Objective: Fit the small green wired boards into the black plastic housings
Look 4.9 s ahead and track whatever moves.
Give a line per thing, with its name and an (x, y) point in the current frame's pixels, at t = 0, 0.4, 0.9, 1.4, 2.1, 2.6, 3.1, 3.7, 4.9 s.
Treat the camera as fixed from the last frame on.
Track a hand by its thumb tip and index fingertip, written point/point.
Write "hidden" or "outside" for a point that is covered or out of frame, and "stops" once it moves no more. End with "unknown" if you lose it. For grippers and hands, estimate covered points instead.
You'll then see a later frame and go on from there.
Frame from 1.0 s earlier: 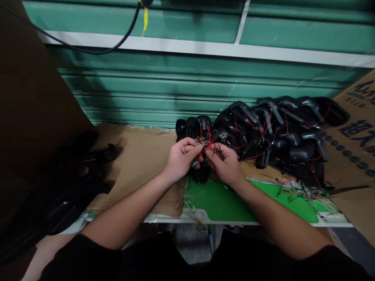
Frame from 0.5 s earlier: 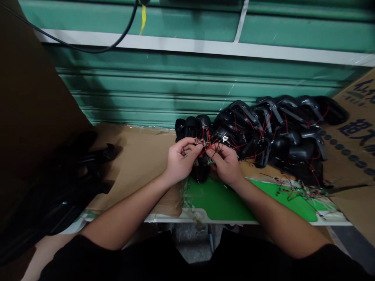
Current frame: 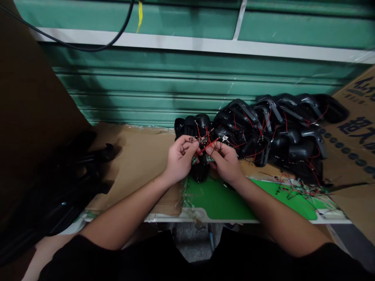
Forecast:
green circuit board strip with red and black wires: (194, 158) (196, 153) (197, 158) (197, 157) (198, 158) (195, 158) (200, 161) (193, 154) (191, 149)
green circuit board strip with red and black wires: (210, 157) (210, 157) (208, 157) (209, 158) (211, 158) (214, 152) (212, 157) (216, 151) (209, 155)
left hand: (201, 143)/(196, 143) (203, 148)/(200, 146) (206, 147)/(196, 135) (205, 148)/(202, 137) (205, 149)/(203, 138) (203, 146)/(199, 133) (207, 153)/(202, 132) (194, 141)/(190, 141) (206, 146)/(199, 149)
right hand: (205, 148)/(206, 151) (206, 148)/(206, 151) (205, 151)/(205, 152) (205, 151)/(205, 152) (205, 148)/(208, 152) (212, 143)/(213, 148) (207, 148)/(208, 150) (214, 142)/(213, 146) (206, 148)/(207, 150)

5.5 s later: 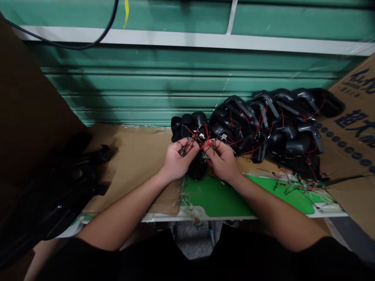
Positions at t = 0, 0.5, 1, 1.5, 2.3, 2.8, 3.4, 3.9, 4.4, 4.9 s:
green circuit board strip with red and black wires: (187, 148) (188, 147) (189, 146) (190, 147) (190, 147) (191, 150) (166, 134) (154, 132) (155, 139) (155, 139)
green circuit board strip with red and black wires: (206, 154) (207, 155) (209, 154) (208, 154) (208, 155) (210, 153) (208, 139) (199, 146) stops
left hand: (203, 147)/(197, 150) (200, 145)/(196, 151) (200, 146)/(196, 152) (200, 146)/(196, 152) (199, 147)/(197, 152) (200, 151)/(200, 150) (165, 119)/(163, 123) (160, 133)/(148, 128) (198, 147)/(196, 148) (198, 150)/(196, 149)
right hand: (203, 146)/(204, 149) (202, 147)/(205, 149) (204, 148)/(205, 148) (204, 147)/(204, 149) (203, 149)/(203, 152) (203, 145)/(209, 150) (211, 138)/(210, 136) (201, 147)/(200, 145) (201, 148)/(201, 147) (200, 148)/(201, 148)

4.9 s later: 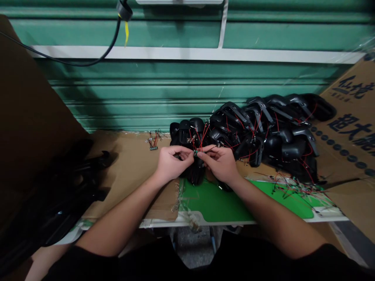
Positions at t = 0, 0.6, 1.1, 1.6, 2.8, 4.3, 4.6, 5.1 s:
left hand: (195, 155)/(194, 155) (195, 159)/(187, 161) (194, 160)/(185, 163) (194, 160)/(185, 163) (193, 159)/(185, 160) (201, 155)/(194, 151) (200, 155)/(195, 149) (198, 155)/(190, 154)
right hand: (196, 153)/(199, 153) (194, 159)/(198, 157) (193, 161)/(198, 157) (194, 160)/(199, 158) (193, 162)/(199, 160) (197, 156)/(198, 150) (196, 156)/(196, 154) (194, 158)/(198, 159)

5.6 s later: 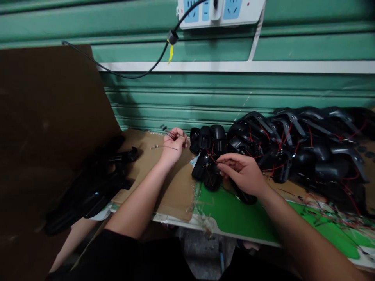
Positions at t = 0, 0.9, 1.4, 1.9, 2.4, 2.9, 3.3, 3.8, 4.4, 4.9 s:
green circuit board strip with red and black wires: (179, 138) (132, 145) (154, 129) (193, 139) (196, 149) (199, 155) (199, 156) (200, 156) stops
small green wired board: (216, 162) (220, 164) (224, 163) (227, 162) (225, 154) (223, 153) (224, 154) (222, 154) (223, 157) (222, 154)
black curved plastic housing: (125, 157) (129, 150) (172, 136) (210, 146) (216, 150) (217, 151) (217, 151) (217, 153) (218, 156) (218, 152)
left hand: (186, 140)/(181, 136) (138, 160)/(137, 141) (181, 132)/(163, 134) (216, 142)/(206, 141) (225, 161)/(210, 153) (226, 164)/(206, 154) (224, 163)/(207, 154) (222, 161)/(209, 154) (223, 166)/(211, 158) (221, 162)/(208, 154)
right hand: (218, 166)/(217, 163) (223, 167)/(219, 161) (222, 167)/(220, 161) (229, 163)/(226, 158) (226, 156)/(224, 150) (224, 155)/(225, 152) (225, 155)/(225, 152) (223, 157)/(222, 155) (219, 162)/(227, 158) (223, 157)/(229, 157)

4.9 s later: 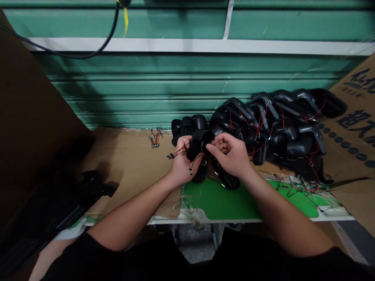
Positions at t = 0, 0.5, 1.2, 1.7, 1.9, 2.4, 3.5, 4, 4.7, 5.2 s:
green circuit board strip with red and black wires: (183, 152) (182, 150) (184, 151) (184, 152) (180, 151) (178, 151) (180, 152) (179, 151) (178, 146) (181, 143)
black curved plastic housing: (199, 144) (200, 143) (202, 143) (202, 142) (200, 143) (200, 142) (200, 144) (200, 142) (196, 139) (211, 118)
left hand: (204, 154)/(191, 147) (208, 153)/(189, 149) (209, 156)/(191, 151) (207, 152)/(190, 150) (204, 151)/(188, 150) (200, 149)/(186, 149) (202, 149)/(193, 148) (196, 148)/(185, 151) (192, 141)/(181, 147) (190, 143)/(185, 141)
right hand: (206, 149)/(211, 147) (206, 151)/(207, 152) (208, 152)/(204, 152) (208, 152)/(204, 151) (207, 154)/(203, 150) (202, 152)/(209, 144) (200, 155)/(204, 153) (199, 151)/(203, 151) (199, 151)/(203, 145) (213, 127)/(213, 123)

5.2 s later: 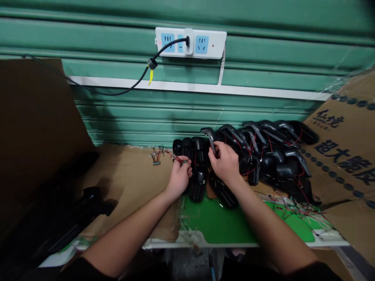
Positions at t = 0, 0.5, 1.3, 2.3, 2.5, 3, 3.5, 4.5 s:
green circuit board strip with red and black wires: (183, 162) (185, 159) (200, 166) (200, 167) (197, 167) (192, 169) (182, 158) (143, 142)
black curved plastic housing: (210, 140) (201, 144) (204, 146) stops
left hand: (191, 162)/(186, 160) (193, 158)/(193, 156) (204, 167)/(201, 162) (205, 168)/(199, 167) (201, 166)/(197, 165) (194, 163)/(192, 164) (186, 156)/(183, 159) (154, 146)/(146, 145)
right hand: (212, 149)/(212, 145) (200, 148)/(202, 144) (203, 167)/(200, 168) (201, 171)/(203, 172) (202, 169)/(206, 172) (202, 171)/(205, 172) (203, 171)/(204, 168) (209, 169)/(203, 167)

